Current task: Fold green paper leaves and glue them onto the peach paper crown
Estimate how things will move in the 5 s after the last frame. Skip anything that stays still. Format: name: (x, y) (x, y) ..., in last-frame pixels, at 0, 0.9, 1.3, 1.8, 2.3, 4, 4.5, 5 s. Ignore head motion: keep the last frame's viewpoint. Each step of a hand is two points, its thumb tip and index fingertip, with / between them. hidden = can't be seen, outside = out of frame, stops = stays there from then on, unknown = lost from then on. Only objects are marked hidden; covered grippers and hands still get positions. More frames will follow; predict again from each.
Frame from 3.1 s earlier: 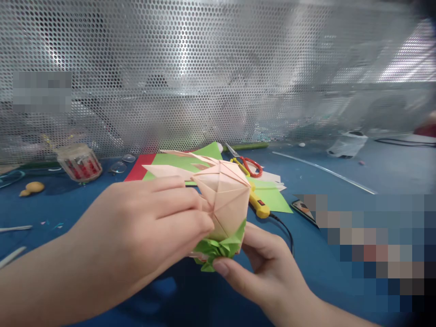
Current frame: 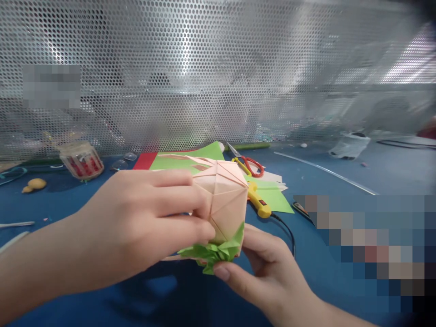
left hand: (206, 224)/(208, 241) (207, 213)/(210, 232) (213, 214)/(208, 221) (208, 212)/(206, 222) (210, 215)/(207, 225) (187, 321)/(180, 304) (215, 217)/(207, 231) unknown
right hand: (208, 264)/(211, 273) (207, 254)/(217, 270) (207, 249)/(222, 269) (205, 255)/(218, 271) (206, 254)/(217, 270) (210, 248)/(233, 268) (209, 250)/(223, 267) (204, 251)/(215, 268)

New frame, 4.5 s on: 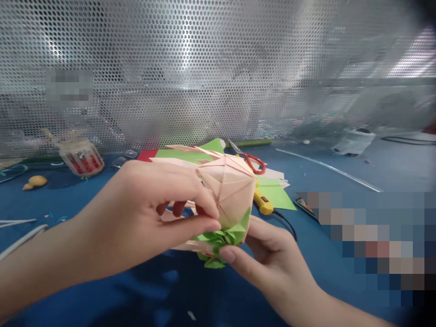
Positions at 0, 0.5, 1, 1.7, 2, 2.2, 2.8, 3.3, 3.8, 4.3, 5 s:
peach paper crown with green leaves: (221, 202) (220, 200) (220, 199) (219, 196) (220, 199) (219, 198) (219, 198) (224, 195) stops
right hand: (216, 246)/(231, 263) (210, 247)/(223, 264) (208, 249)/(213, 260) (209, 256)/(205, 254) (209, 251)/(215, 263) (210, 252)/(215, 263) (204, 267)/(207, 248) (209, 252)/(206, 255) (209, 250)/(209, 257) (209, 246)/(211, 254) (210, 244)/(212, 251)

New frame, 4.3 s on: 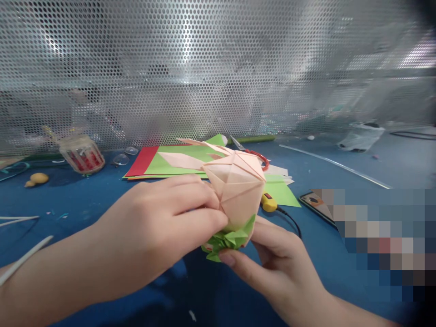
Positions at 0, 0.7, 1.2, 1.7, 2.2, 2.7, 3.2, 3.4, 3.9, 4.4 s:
left hand: (219, 217)/(217, 241) (222, 209)/(212, 228) (217, 214)/(223, 229) (226, 209)/(215, 226) (220, 213)/(213, 220) (212, 208)/(204, 230) (210, 208)/(207, 220) (213, 211)/(209, 220) stops
right hand: (215, 250)/(218, 259) (217, 248)/(219, 255) (217, 249)/(221, 257) (215, 250)/(220, 259) (214, 256)/(213, 260) (216, 253)/(215, 257) (216, 248)/(222, 261) (216, 249)/(218, 259) (216, 246)/(233, 266) (213, 251)/(216, 259)

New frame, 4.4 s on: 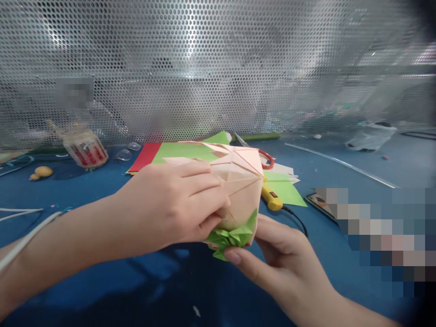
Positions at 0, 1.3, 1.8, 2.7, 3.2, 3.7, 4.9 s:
left hand: (223, 205)/(215, 216) (225, 217)/(205, 231) (223, 207)/(210, 221) (223, 214)/(217, 221) (218, 213)/(213, 226) (220, 216)/(207, 228) (229, 215)/(225, 220)
right hand: (220, 247)/(223, 255) (221, 249)/(225, 257) (222, 250)/(225, 259) (220, 250)/(228, 265) (219, 250)/(222, 260) (221, 250)/(226, 262) (219, 244)/(232, 262)

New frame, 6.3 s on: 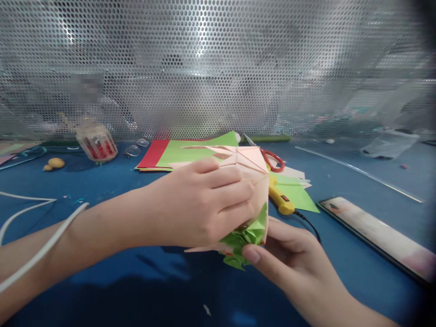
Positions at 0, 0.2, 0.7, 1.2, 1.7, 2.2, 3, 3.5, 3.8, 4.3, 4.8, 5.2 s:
peach paper crown with green leaves: (241, 196) (242, 195) (243, 197) (240, 198) (242, 195) (246, 192) (244, 192) (250, 189) (254, 184) (240, 175) (239, 170) (239, 169)
left hand: (249, 213)/(234, 216) (241, 206)/(229, 218) (242, 214)/(229, 219) (246, 217)/(233, 216) (242, 206)/(229, 215) (243, 205)/(225, 216) (211, 184)/(210, 205) (225, 189)/(237, 193) (255, 201)/(232, 233) outside/(287, 306) (247, 209)/(234, 205) (241, 207)/(228, 206)
right hand: (235, 245)/(249, 262) (236, 244)/(245, 260) (233, 242)/(242, 259) (230, 246)/(244, 265) (234, 247)/(242, 262) (237, 234)/(251, 257) (240, 239)/(251, 258) (248, 233)/(236, 223) (259, 215)/(244, 199) (280, 189)/(267, 179) (273, 187)/(269, 179) (270, 191)/(263, 183)

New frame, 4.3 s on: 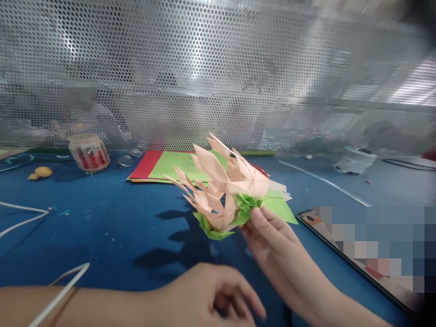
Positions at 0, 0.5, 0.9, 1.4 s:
left hand: outside/(257, 309) (226, 223)/(217, 219) (222, 221)/(213, 220) (224, 221)/(218, 223)

